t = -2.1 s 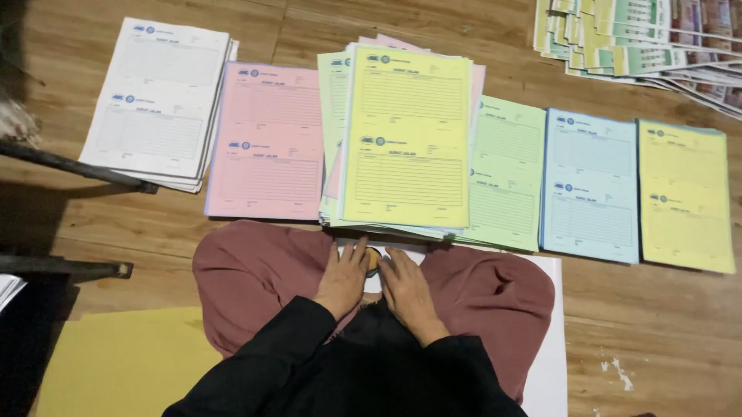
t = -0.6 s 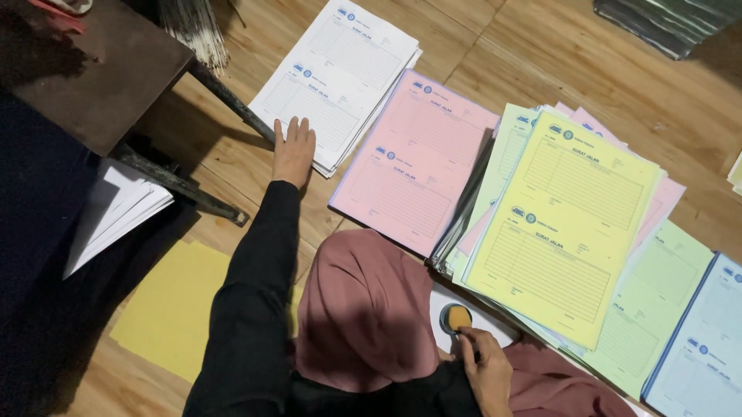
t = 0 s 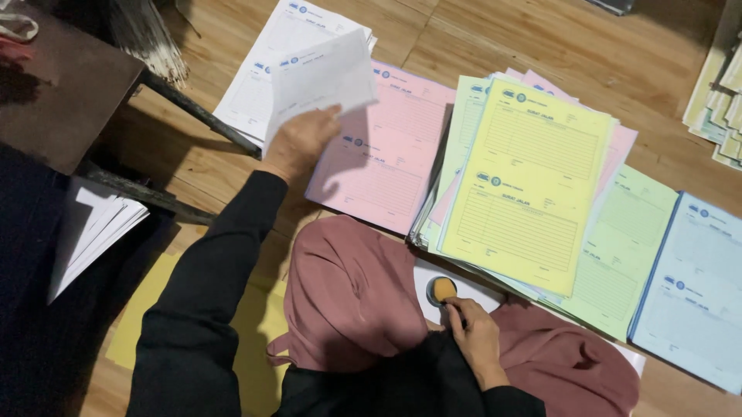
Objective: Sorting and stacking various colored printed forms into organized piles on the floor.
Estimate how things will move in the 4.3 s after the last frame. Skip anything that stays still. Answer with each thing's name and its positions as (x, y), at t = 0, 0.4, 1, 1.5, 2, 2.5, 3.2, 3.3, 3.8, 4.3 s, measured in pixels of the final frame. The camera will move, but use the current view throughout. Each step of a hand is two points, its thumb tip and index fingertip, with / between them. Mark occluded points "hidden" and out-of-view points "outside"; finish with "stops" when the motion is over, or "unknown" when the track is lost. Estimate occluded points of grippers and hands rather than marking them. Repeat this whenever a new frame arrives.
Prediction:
white printed form: (320, 88) (368, 149) (359, 152) (340, 154) (571, 141) (524, 185) (503, 178) (509, 178) (497, 193) (486, 187)
pink printed form: (385, 151) (385, 151) (385, 151) (392, 160) (656, 103) (622, 170) (530, 77) (526, 81) (541, 110) hidden
stack of mixed-color forms: (524, 185) (524, 185) (524, 185) (524, 185) (524, 185) (524, 185) (508, 173) (516, 172) (507, 189) (495, 180)
left hand: (329, 127)/(335, 121) (379, 211)/(387, 204) (364, 228)/(373, 212) (337, 203)/(321, 200) (555, 212)/(597, 196) (521, 246)/(510, 192) (470, 101)/(441, 107) (451, 109)/(419, 114) (437, 159)/(403, 154) (490, 80)/(459, 87)
right hand: (451, 310)/(450, 301) (450, 326)/(449, 318) (454, 321)/(451, 317) (456, 325)/(453, 321) (466, 333)/(464, 329) (583, 266)/(592, 249) (582, 159)/(596, 168) (599, 187)/(615, 193) (568, 233)/(588, 236) (572, 156)/(587, 164)

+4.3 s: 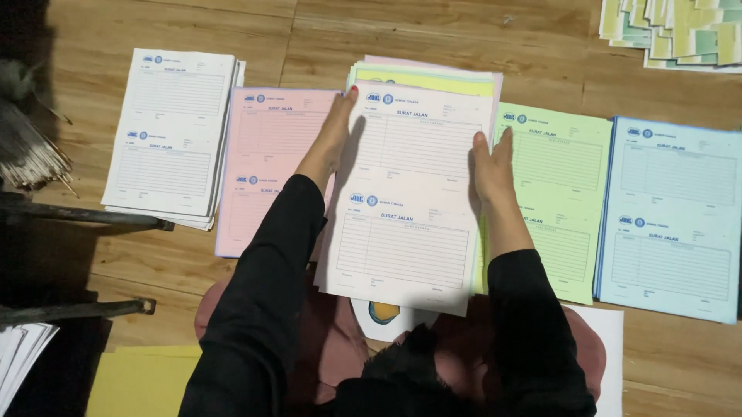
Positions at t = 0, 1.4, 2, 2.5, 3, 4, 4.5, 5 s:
white printed form: (406, 195) (415, 217) (413, 198) (407, 205) (407, 193) (401, 197) stops
stack of mixed-color forms: (408, 188) (415, 209) (416, 191) (409, 200) (408, 196) (401, 200) stops
left hand: (356, 85)/(340, 95) (351, 242)/(330, 228) (339, 153)/(327, 153) (422, 364)/(461, 276) (441, 325)/(418, 222) (386, 365)/(379, 323) (382, 364)/(378, 347) (370, 358)/(375, 345)
right hand: (484, 135)/(511, 134) (485, 305)/(488, 298) (508, 201)/(524, 187) (427, 74)/(448, 45) (458, 122)/(482, 75) (387, 368)/(392, 333) (504, 380)/(510, 377) outside

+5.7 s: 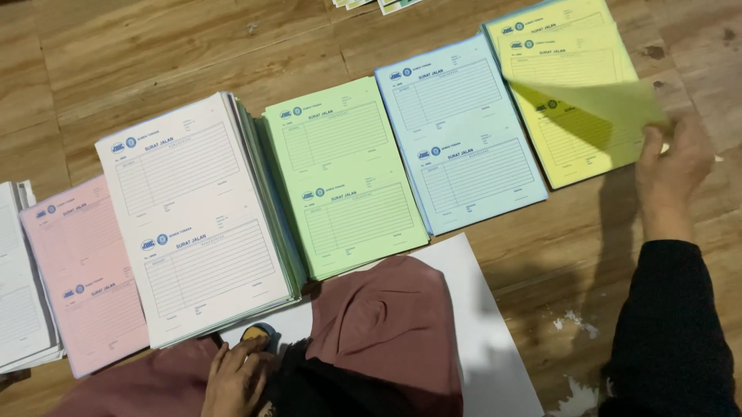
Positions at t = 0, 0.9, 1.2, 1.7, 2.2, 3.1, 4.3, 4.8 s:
yellow printed form: (574, 93) (480, 146) (422, 133) (347, 186) (364, 181) (374, 151) (218, 225) (213, 209)
blue printed form: (460, 134) (460, 134) (419, 115) hidden hidden hidden hidden hidden
green printed form: (345, 176) (345, 176) (345, 176) (345, 176) (369, 238) (391, 203) hidden hidden
white printed form: (19, 276) (19, 276) (19, 276) (19, 276) (37, 250) (47, 269) (130, 264) (111, 244)
pink printed form: (83, 276) (83, 276) (83, 276) (83, 276) (83, 276) (83, 276) (143, 214) (158, 270)
left hand: (265, 373)/(267, 358) (262, 379)/(263, 367) (261, 381)/(261, 369) (249, 396)/(247, 382) (58, 317)/(49, 301) (77, 307)/(76, 311) (179, 317)/(180, 311) (132, 295)/(134, 300)
right hand: (659, 132)/(666, 124) (498, 217)/(489, 208) (452, 151)/(429, 126) (351, 268)/(347, 259) (376, 258)/(381, 253) (397, 224)/(410, 218) (203, 344)/(184, 324) (450, 246)/(445, 233)

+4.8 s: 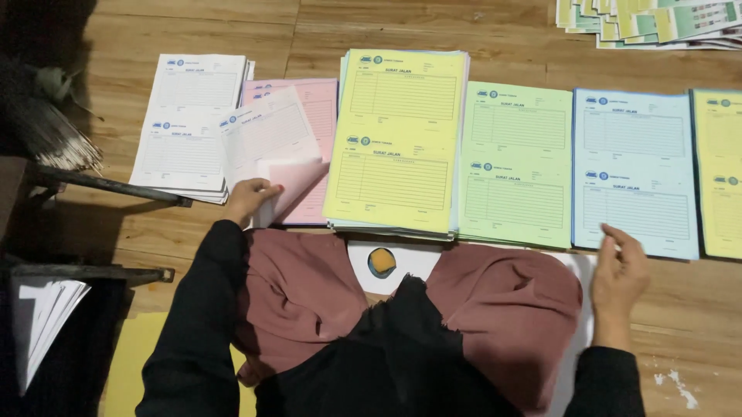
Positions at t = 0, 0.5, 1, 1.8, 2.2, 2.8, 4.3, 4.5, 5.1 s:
white printed form: (267, 145) (331, 45) (379, 124) (374, 137) stops
pink printed form: (297, 180) outside (328, 111) (307, 136) stops
yellow printed form: (719, 174) outside outside outside (648, 157) (671, 152) (485, 151) (492, 156) (493, 164)
blue printed form: (634, 174) (634, 174) (634, 174) (634, 174) (634, 174) (620, 127) hidden hidden hidden
green printed form: (516, 164) (516, 164) (516, 164) (516, 164) (516, 164) (516, 164) (454, 218) (466, 209) (482, 206)
white printed form: (185, 123) (185, 123) (185, 123) (185, 123) (185, 123) (185, 123) (173, 122) (163, 140) (261, 161)
left hand: (278, 189)/(274, 195) (382, 127)/(391, 101) (421, 205)/(441, 188) (415, 213)/(440, 189) (425, 209)/(443, 190) (420, 214)/(435, 193) (150, 175)/(148, 173) (179, 148)/(176, 155) (290, 217)/(296, 209)
right hand: (607, 241)/(604, 229) (718, 240)/(740, 214) (724, 233)/(723, 232) (677, 181)/(673, 191) (598, 242)/(600, 228) (646, 159)/(653, 141) (460, 225)/(462, 224) (459, 229)/(475, 225) (482, 220)/(499, 223)

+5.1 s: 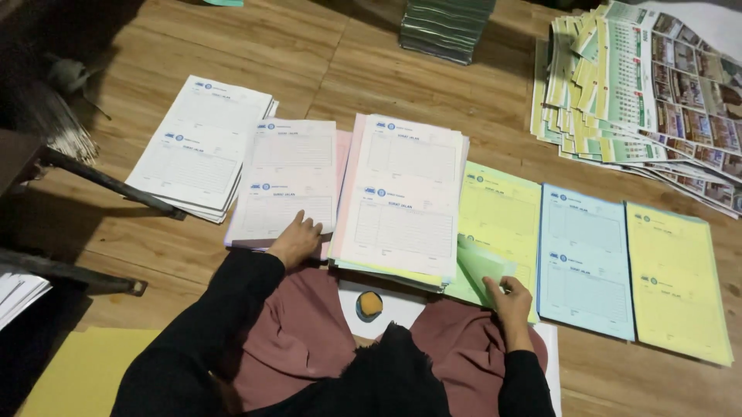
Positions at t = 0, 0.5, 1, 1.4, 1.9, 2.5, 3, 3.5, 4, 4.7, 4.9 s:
yellow printed form: (501, 232) (576, 218) (422, 186) (414, 186) (469, 164) hidden hidden hidden hidden hidden hidden
green printed form: (481, 266) (527, 221) (478, 140) hidden hidden hidden hidden hidden hidden hidden hidden
white printed form: (286, 180) (277, 185) (276, 187) (282, 135) (394, 178) stops
pink printed form: (341, 162) (341, 162) (326, 201) (299, 127) (378, 135) (448, 142) stops
yellow printed form: (678, 281) (678, 281) (678, 281) (678, 281) (678, 281) (689, 254) (675, 268) (712, 247) (595, 233) (599, 219) (601, 231)
left hand: (305, 242)/(312, 235) (301, 240)/(305, 237) (306, 228)/(300, 229) (279, 152)/(256, 112) (433, 246)/(457, 238) (436, 252)/(454, 238) (427, 254)/(450, 236) (425, 255)/(449, 236) (427, 253)/(451, 235) (435, 255)/(451, 240) (433, 259)/(448, 243)
right hand: (486, 280)/(498, 286) (564, 252)/(579, 246) (385, 227)/(374, 220) (370, 255)/(369, 233) (510, 299)/(510, 286) (649, 322)/(660, 310) (665, 318)/(668, 311) outside (584, 298)/(584, 296) (613, 286)/(622, 286) (596, 282)/(607, 282)

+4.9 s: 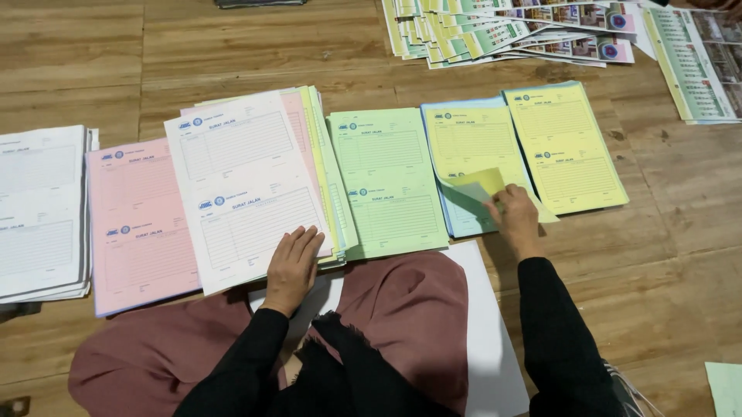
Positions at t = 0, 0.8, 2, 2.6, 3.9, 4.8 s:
yellow printed form: (481, 153) (399, 178) (399, 183) hidden (236, 171) (269, 188)
blue printed form: (470, 191) hidden (373, 216) hidden (288, 126) (313, 136)
green printed form: (388, 182) (388, 182) (370, 230) (388, 128) hidden hidden
white printed form: (39, 211) (39, 211) (39, 211) (39, 211) (25, 215) (164, 221)
left hand: (317, 254)/(322, 233) (314, 254)/(320, 232) (312, 258)/(321, 235) (178, 248)/(161, 215) (14, 224)/(9, 219) (208, 293)/(209, 270)
right hand: (488, 205)/(497, 201) (380, 225)/(382, 227) (387, 234)/(393, 231) (404, 166)/(392, 150) (236, 272)/(227, 241) (395, 244)/(395, 225)

